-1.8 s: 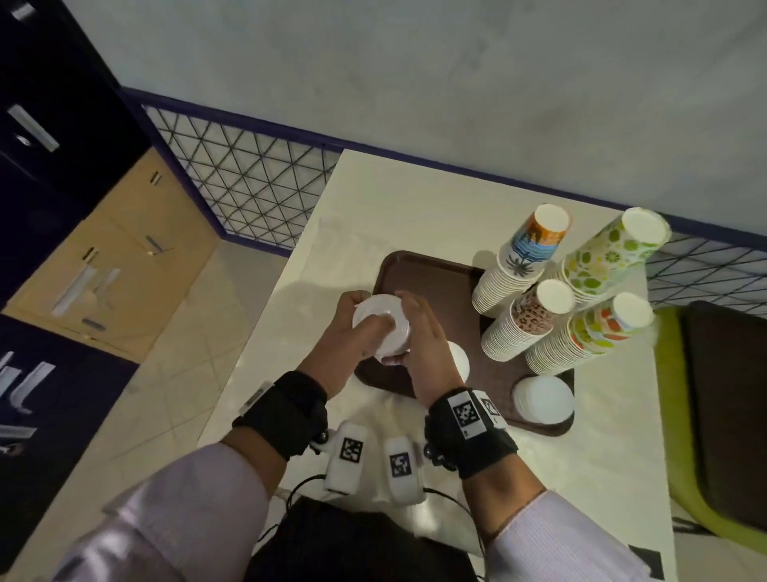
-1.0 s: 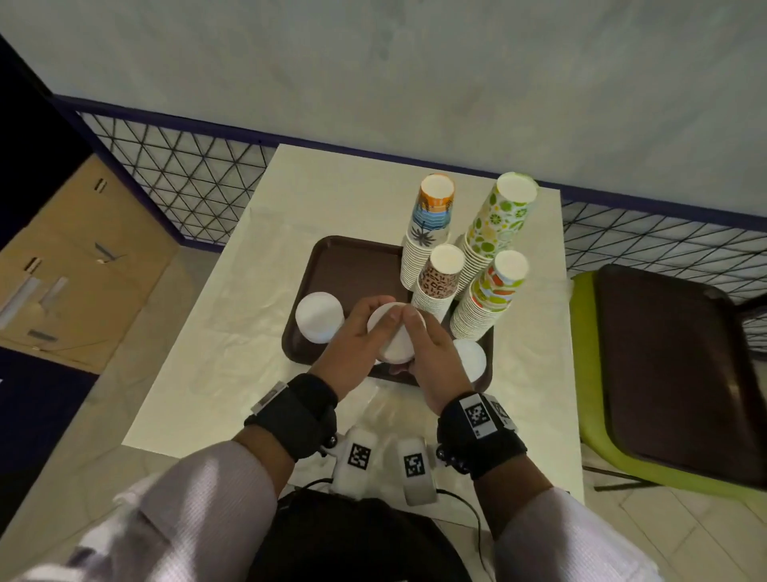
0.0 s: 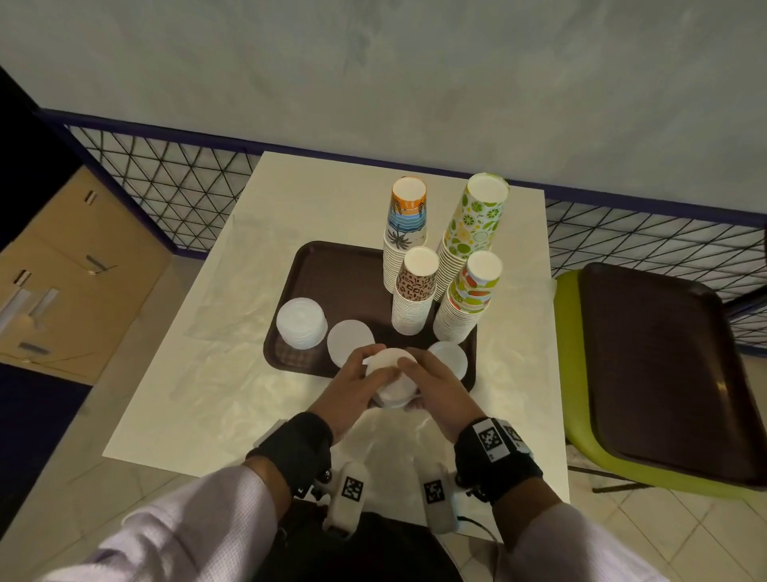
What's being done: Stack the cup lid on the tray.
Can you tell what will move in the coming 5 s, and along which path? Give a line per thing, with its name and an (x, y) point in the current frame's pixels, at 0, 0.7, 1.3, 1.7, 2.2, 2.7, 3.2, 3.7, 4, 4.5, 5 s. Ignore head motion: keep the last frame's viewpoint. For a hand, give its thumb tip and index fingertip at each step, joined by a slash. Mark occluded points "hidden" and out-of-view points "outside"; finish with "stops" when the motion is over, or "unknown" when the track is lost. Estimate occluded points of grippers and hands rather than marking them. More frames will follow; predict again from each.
small white lid stack: (392, 376) (391, 366) (374, 370) (375, 366) (379, 365) (381, 358) (382, 356) (383, 355) (388, 351) stops
left hand: (396, 367)/(388, 347) (356, 326)/(363, 318) (355, 358)/(366, 337) (353, 351)/(358, 330) (368, 365)/(360, 387) (375, 366)/(370, 380) (373, 362)/(376, 379) (377, 362)/(378, 382) (377, 365)/(373, 385) (382, 360)/(384, 372) (366, 362)/(356, 353)
right hand: (400, 356)/(398, 352) (397, 351)/(400, 347) (365, 363)/(380, 344) (360, 358)/(380, 349) (371, 352)/(386, 339) (387, 349)/(394, 346) (397, 345)/(402, 338) (387, 355)/(401, 343) (407, 357)/(402, 335) (438, 379)/(435, 351) (436, 377)/(438, 344)

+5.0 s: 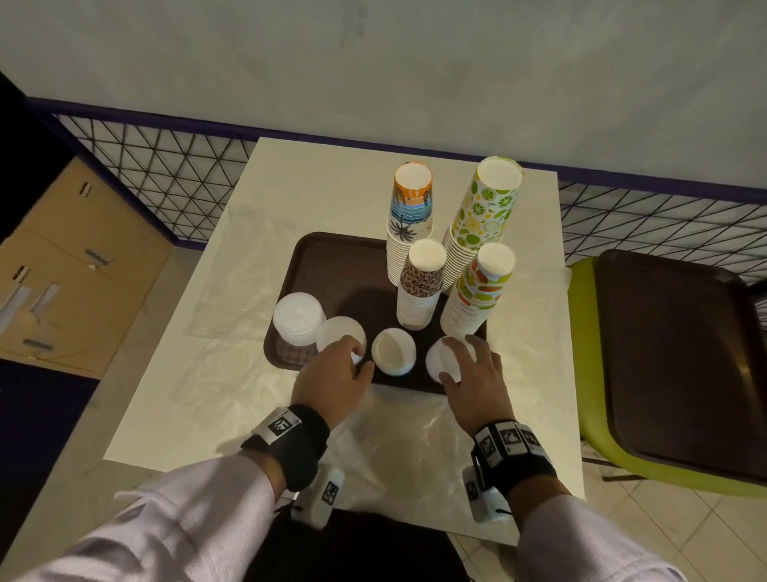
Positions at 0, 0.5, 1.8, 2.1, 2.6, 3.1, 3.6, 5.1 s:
tall white lid stack: (298, 318) (300, 317) (299, 334) (300, 334) (297, 332) (290, 334) stops
left hand: (370, 361)/(360, 352) (305, 331)/(299, 301) (314, 351)/(306, 303) (316, 354)/(316, 310) (324, 357)/(319, 300) (348, 352)/(348, 336) (348, 355)/(348, 342) (432, 207)/(424, 147)
right hand: (444, 376)/(445, 340) (406, 373)/(405, 352) (346, 368)/(345, 349) (345, 368)/(344, 345) (338, 377)/(340, 349) (385, 362)/(383, 340) (387, 360)/(384, 337) (476, 182)/(497, 136)

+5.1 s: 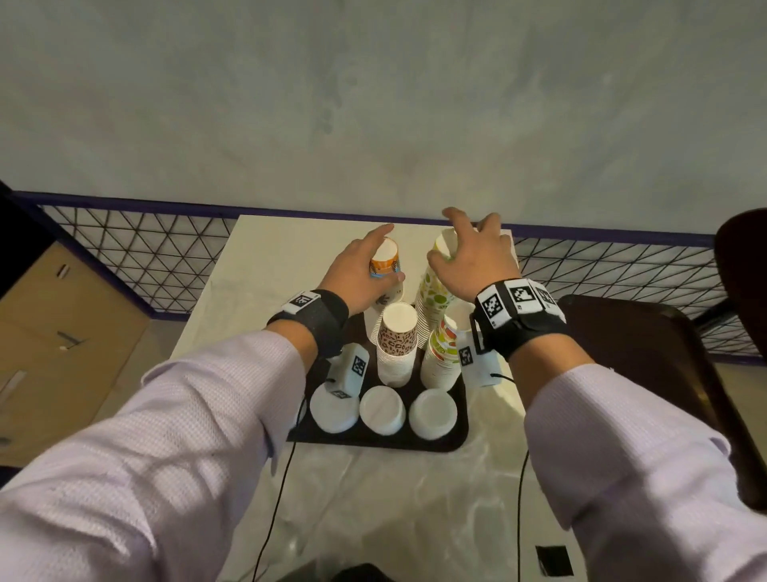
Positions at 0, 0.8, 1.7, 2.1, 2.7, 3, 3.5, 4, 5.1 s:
green citrus-print cup stack: (439, 283) (409, 282) (359, 274) (369, 283) (302, 295) (289, 303) (284, 298) (276, 297) (280, 291)
orange and blue beach-print cup stack: (383, 283) (347, 319) (333, 327) (333, 327) (328, 327) (328, 329) (332, 311) (323, 310) (322, 308)
left hand: (400, 275)/(389, 225) (343, 310)/(359, 261) (352, 232)/(348, 194) (374, 265)/(389, 226) (311, 267)/(318, 226) (294, 281)/(305, 234) (293, 292)/(266, 227) (289, 291)/(254, 224) (268, 265)/(223, 219)
right hand: (435, 253)/(449, 214) (396, 260)/(404, 227) (377, 254)/(375, 237) (372, 299)/(355, 287) (321, 322)/(312, 263) (318, 331)/(316, 282) (330, 302)/(331, 267) (317, 298)/(327, 265) (345, 257)/(369, 229)

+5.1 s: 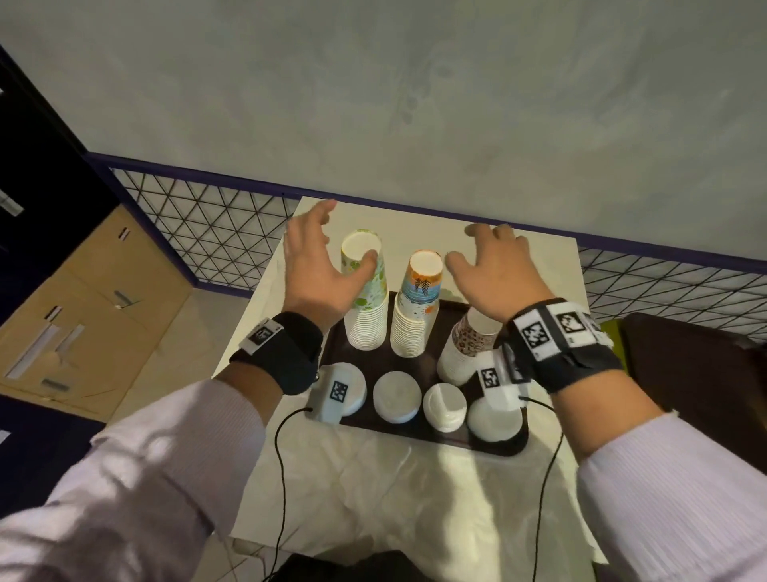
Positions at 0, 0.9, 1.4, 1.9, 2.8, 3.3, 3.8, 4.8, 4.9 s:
orange and blue beach-print cup stack: (417, 302) (430, 310) (438, 310) (466, 297) stops
leopard-print cup stack: (469, 344) (463, 336) (465, 332) (476, 328) (477, 336) (479, 333) (504, 292) (508, 308) (515, 317)
multicolour leaf-print cup stack: (551, 334) (551, 334) (551, 334) (551, 334) (533, 352) (515, 350) (525, 349) (495, 347) (492, 345)
left hand: (373, 255)/(335, 204) (437, 292)/(439, 251) (437, 295)/(446, 253) (452, 300)/(462, 246) (482, 316)/(495, 291) (493, 299)/(503, 279) (517, 356)/(517, 304) (497, 345)/(498, 316) (493, 342)/(495, 314)
right hand: (452, 255)/(472, 228) (469, 324)/(460, 299) (467, 326)/(465, 297) (530, 293)/(534, 256) (520, 343)/(534, 306) (498, 339)/(517, 316) (561, 280)/(543, 259) (499, 301)/(490, 287) (510, 304)/(499, 290)

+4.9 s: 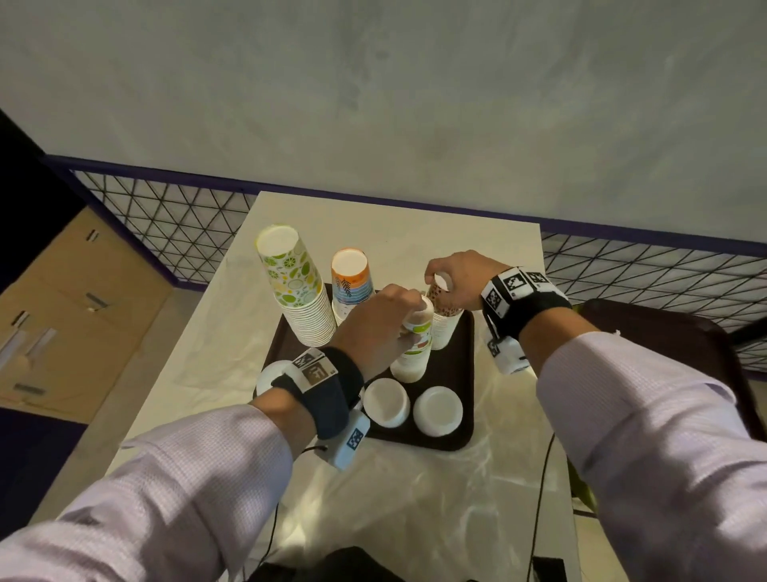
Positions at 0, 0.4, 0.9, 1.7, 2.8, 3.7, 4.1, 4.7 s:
orange and blue beach-print cup stack: (351, 288) (351, 288) (351, 288) (346, 308) (349, 294) stops
leopard-print cup stack: (442, 310) (452, 333) (448, 336) (460, 316) (446, 332) (444, 331) (451, 325) (451, 325)
multicolour leaf-print cup stack: (415, 340) (413, 322) (409, 314) (394, 318) (401, 319) (398, 321) (395, 314) (395, 314)
left hand: (416, 336)/(420, 307) (410, 319)/(415, 291) (410, 285)/(403, 244) (354, 291)/(358, 238) (403, 301)/(421, 270) (403, 306)/(423, 261) (361, 360)/(356, 359) (381, 425)/(393, 400)
right hand: (439, 296)/(430, 282) (450, 318)/(445, 299) (432, 327)/(445, 274) (394, 310)/(388, 268) (442, 323)/(445, 285) (438, 323)/(445, 271) (487, 344)/(515, 307) (429, 412)/(444, 383)

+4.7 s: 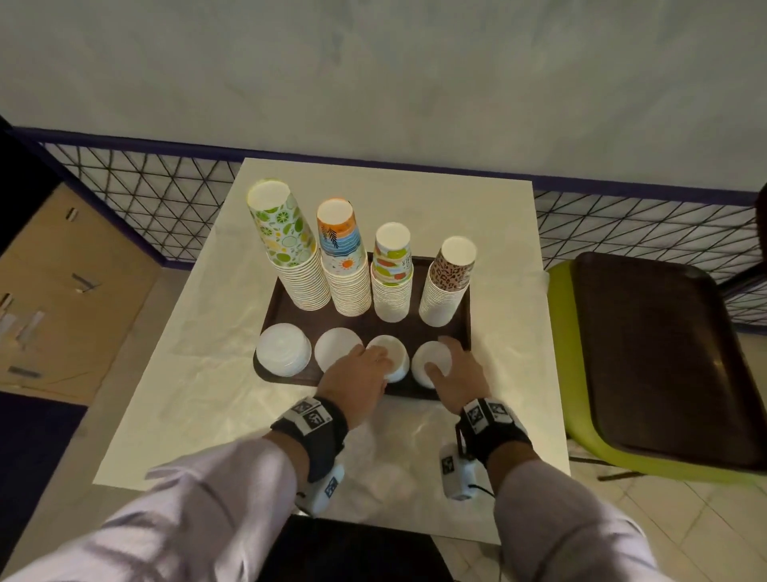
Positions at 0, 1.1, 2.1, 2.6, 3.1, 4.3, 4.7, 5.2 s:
small white lid stack: (388, 358) (398, 363) (391, 354) (356, 330) (384, 336) (434, 346) stops
short white lid stack: (431, 364) (439, 365) (437, 362) (395, 338) (406, 328) (397, 337) stops
left hand: (382, 378)/(393, 354) (409, 370)/(413, 333) (402, 359)/(394, 323) (374, 327)/(363, 317) (400, 327)/(389, 314) (394, 343)/(397, 318) (396, 342)/(396, 317) (404, 352)/(396, 320)
right hand: (429, 364)/(442, 337) (434, 367)/(440, 336) (435, 363)/(450, 341) (395, 335)/(408, 320) (431, 324)/(424, 318) (437, 339)/(444, 330) (445, 336)/(451, 322) (423, 358)/(437, 324)

